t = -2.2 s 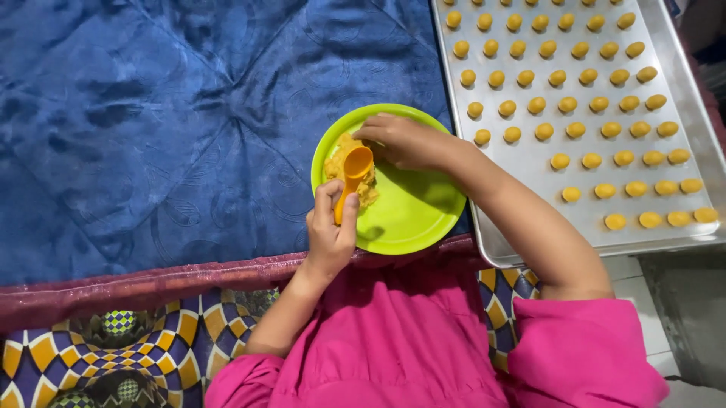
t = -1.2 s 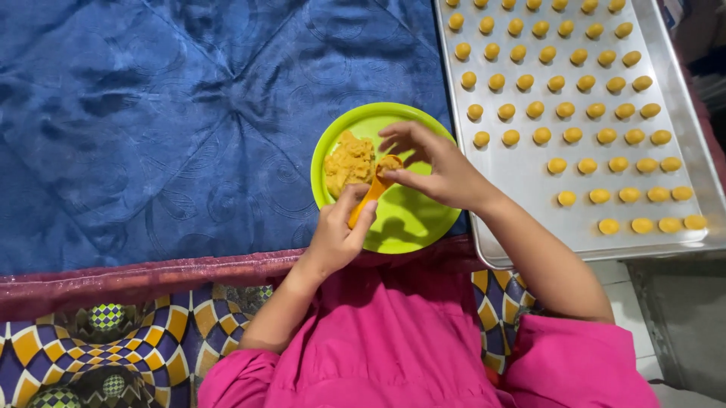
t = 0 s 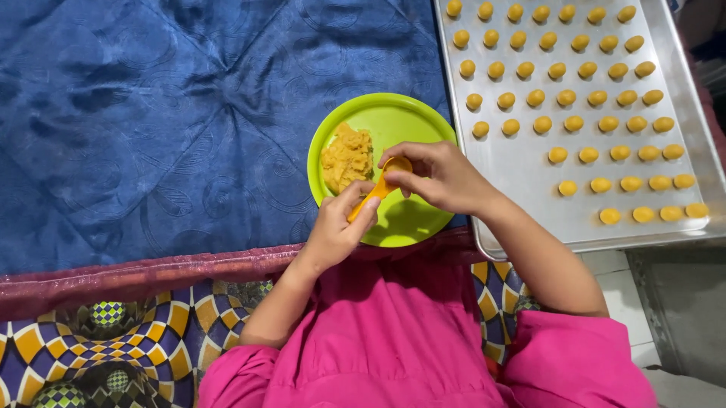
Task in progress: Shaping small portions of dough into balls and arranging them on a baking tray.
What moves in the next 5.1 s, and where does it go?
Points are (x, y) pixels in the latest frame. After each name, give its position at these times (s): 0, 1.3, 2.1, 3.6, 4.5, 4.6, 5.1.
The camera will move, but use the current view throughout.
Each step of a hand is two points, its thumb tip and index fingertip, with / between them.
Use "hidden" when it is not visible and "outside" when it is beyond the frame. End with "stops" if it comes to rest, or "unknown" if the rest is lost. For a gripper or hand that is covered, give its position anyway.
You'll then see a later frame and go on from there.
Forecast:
orange measuring spoon: (382, 187) (366, 174) (374, 179) (397, 214) stops
yellow dough ball: (396, 170) (377, 154) (387, 161) hidden hidden hidden hidden
left hand: (374, 200)/(385, 195) (358, 187)/(370, 182) (369, 193)/(379, 192) (386, 189)/(384, 168) (405, 226)/(443, 213) (380, 233)/(404, 197) (358, 210)/(418, 183)
right hand: (392, 177)/(379, 163) (407, 157)/(406, 145) (394, 186)/(382, 137) (372, 285)/(396, 219) (362, 335)/(326, 258) (358, 310)/(322, 231) (356, 344)/(307, 275)

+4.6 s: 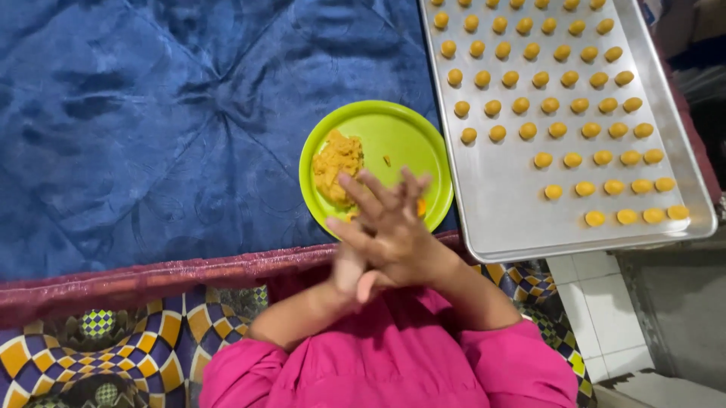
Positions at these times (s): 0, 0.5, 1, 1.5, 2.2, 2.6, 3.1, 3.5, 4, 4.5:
left hand: (375, 239)/(397, 205) (354, 216)/(411, 190) (386, 210)/(436, 202) (368, 191)/(394, 182) (403, 238)/(423, 188) (394, 204)/(422, 191) (432, 262)/(454, 202) (427, 213)/(455, 193) (418, 214)/(435, 189) (439, 201)/(485, 191)
right hand: (355, 310)/(319, 235) (353, 346)/(305, 278) (368, 302)/(321, 234) (358, 291)/(325, 212) (378, 272)/(356, 182) (380, 274)/(369, 180) (387, 253)/(377, 196) (397, 279)/(378, 208) (394, 266)/(381, 212) (396, 313)/(368, 242)

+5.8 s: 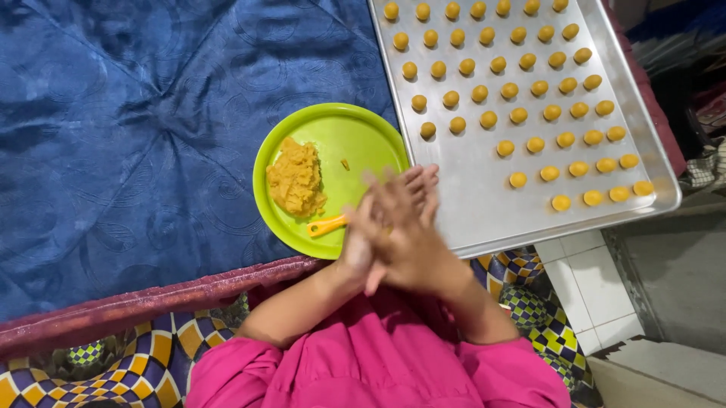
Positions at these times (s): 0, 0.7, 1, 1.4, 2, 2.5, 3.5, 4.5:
yellow dough ball: hidden (385, 220) (415, 218) (418, 226) (414, 230) (407, 235) (413, 235) (533, 212)
left hand: (381, 192)/(416, 179) (386, 189)/(407, 164) (413, 217)/(427, 201) (413, 221)/(428, 204) (413, 227)/(421, 200) (413, 235)/(425, 206) (419, 248)/(430, 203) (432, 247)/(446, 224)
right hand: (363, 292)/(346, 208) (375, 228)/(378, 198) (403, 220)/(407, 197) (407, 223)/(419, 201) (404, 225)/(417, 214) (404, 230)/(413, 220) (409, 265)/(406, 203) (535, 213)/(530, 203)

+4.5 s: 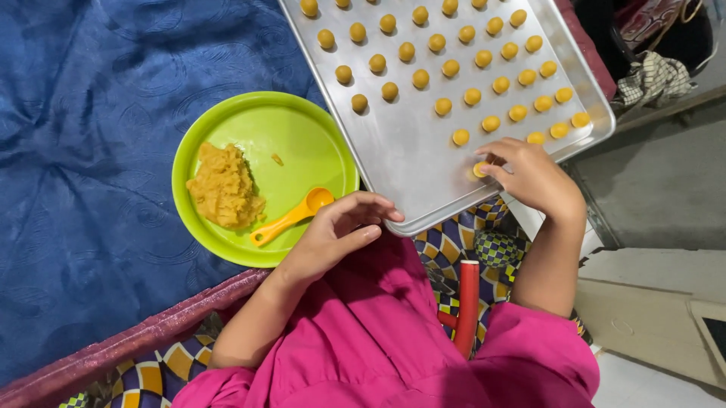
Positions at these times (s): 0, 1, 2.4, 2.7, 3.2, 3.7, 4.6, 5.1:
orange measuring spoon: (293, 216) (293, 216) (207, 194) (208, 198) (216, 202) (208, 205) (272, 218) (271, 227)
yellow dough ball: (480, 170) (477, 162) (461, 168) stops
yellow dough ball: hidden hidden hidden (220, 112) (234, 158) (248, 203) (281, 192) (292, 202)
left hand: (381, 233)/(392, 204) (356, 228)/(373, 210) (196, 214)/(194, 206) (200, 214)/(198, 207) (210, 215)/(207, 209) (206, 218)/(204, 211) (275, 233)/(276, 219) (274, 237)/(280, 224)
right hand: (484, 168)/(478, 158) (476, 174)/(480, 155) (228, 160)/(214, 152) (221, 116)/(206, 111) (289, 171)/(266, 169) (266, 203)/(255, 208) (280, 208)/(262, 181) (296, 188)/(281, 198)

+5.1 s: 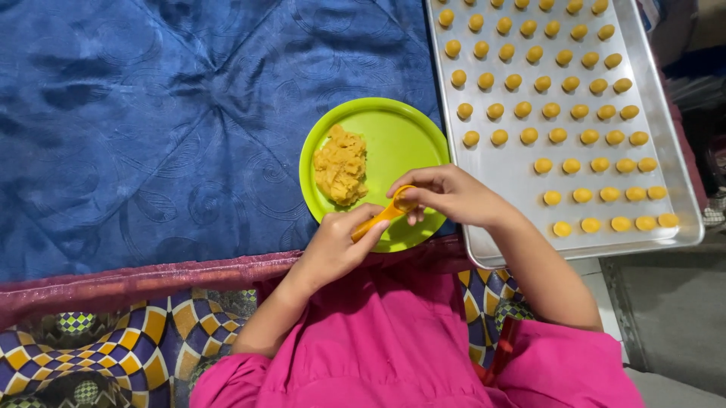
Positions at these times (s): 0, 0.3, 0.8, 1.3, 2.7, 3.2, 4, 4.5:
orange measuring spoon: (387, 213) (386, 208) (384, 208) (382, 201) (412, 218) stops
left hand: (382, 224)/(391, 214) (383, 223)/(388, 216) (380, 221)/(388, 213) (376, 210)/(371, 202) (343, 199)/(395, 169) (380, 239)/(424, 212) (378, 245)/(414, 197) (389, 268)/(414, 225)
right hand: (410, 189)/(391, 193) (404, 199)/(389, 188) (392, 195)/(387, 174) (414, 199)/(426, 160) (346, 339)/(312, 258) (354, 324)/(309, 252) (358, 290)/(326, 214) (350, 324)/(312, 245)

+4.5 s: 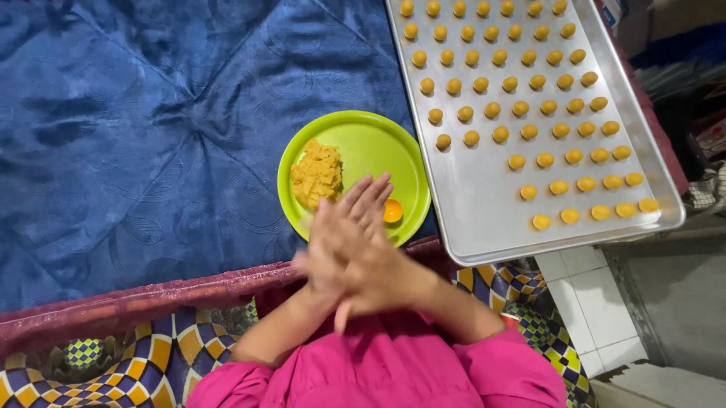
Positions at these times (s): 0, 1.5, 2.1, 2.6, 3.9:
yellow dough ball: hidden hidden (367, 234) (408, 237) (417, 254)
left hand: (375, 274)/(396, 231) (367, 269)/(414, 212) (359, 191)/(393, 177) (402, 240)/(412, 215) (412, 264)/(420, 224)
right hand: (337, 330)/(297, 255) (353, 291)/(322, 224) (364, 252)/(361, 219) (390, 249)/(417, 212) (426, 279)/(408, 224)

